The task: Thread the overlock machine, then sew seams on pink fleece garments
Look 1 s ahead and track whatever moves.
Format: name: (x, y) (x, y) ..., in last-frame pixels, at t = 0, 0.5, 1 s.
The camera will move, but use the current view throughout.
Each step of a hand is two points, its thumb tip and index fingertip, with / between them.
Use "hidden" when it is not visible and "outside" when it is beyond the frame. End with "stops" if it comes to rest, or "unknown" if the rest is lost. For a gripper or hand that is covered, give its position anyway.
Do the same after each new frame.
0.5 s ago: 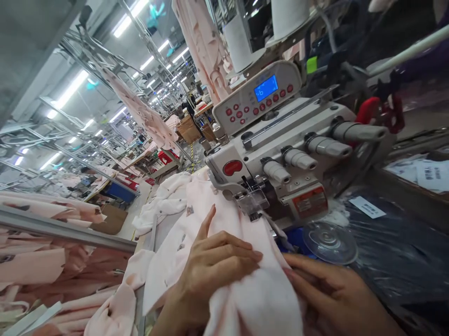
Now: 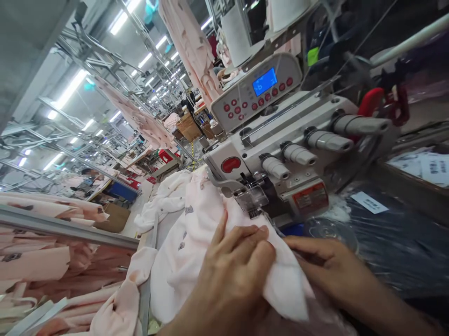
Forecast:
pink fleece garment: (217, 247) (215, 253) (221, 262)
left hand: (268, 258)/(273, 253) (275, 279)/(282, 267) (246, 289)/(270, 254)
right hand: (274, 258)/(263, 252) (282, 259)/(272, 251) (294, 284)/(282, 273)

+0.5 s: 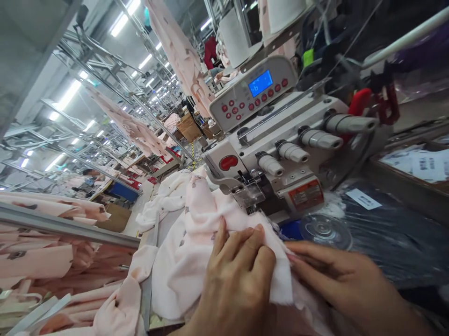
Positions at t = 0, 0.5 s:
pink fleece garment: (214, 247) (219, 256)
left hand: (270, 271)/(278, 260) (244, 282)/(266, 248)
right hand: (278, 252)/(269, 246) (290, 277)/(279, 267)

